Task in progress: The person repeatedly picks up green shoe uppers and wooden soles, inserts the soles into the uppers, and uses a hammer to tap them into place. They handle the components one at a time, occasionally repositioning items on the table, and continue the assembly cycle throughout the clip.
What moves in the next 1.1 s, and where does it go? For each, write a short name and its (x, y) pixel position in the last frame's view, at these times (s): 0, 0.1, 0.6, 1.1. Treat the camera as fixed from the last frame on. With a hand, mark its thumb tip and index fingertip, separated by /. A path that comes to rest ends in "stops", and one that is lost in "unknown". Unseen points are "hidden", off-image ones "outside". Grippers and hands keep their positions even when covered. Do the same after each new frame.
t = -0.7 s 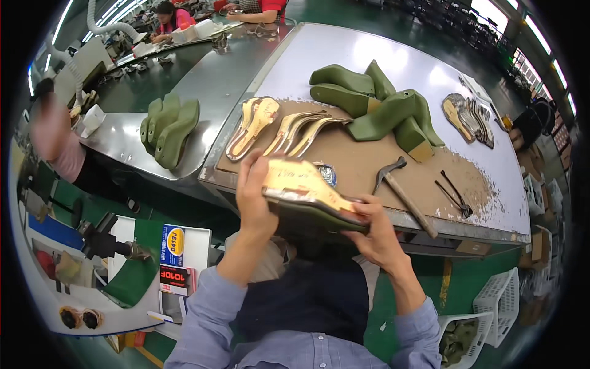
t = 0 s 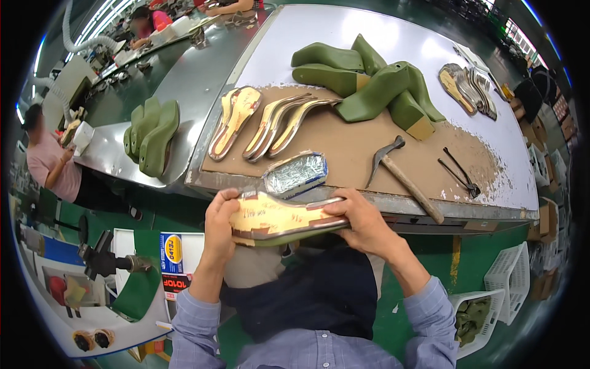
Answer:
green shoe last with tan insole: (286, 221) (286, 220) (289, 212) (302, 211)
left hand: (233, 200)/(237, 192) (239, 194)/(242, 188) (304, 171)/(304, 167) (330, 179)/(331, 172)

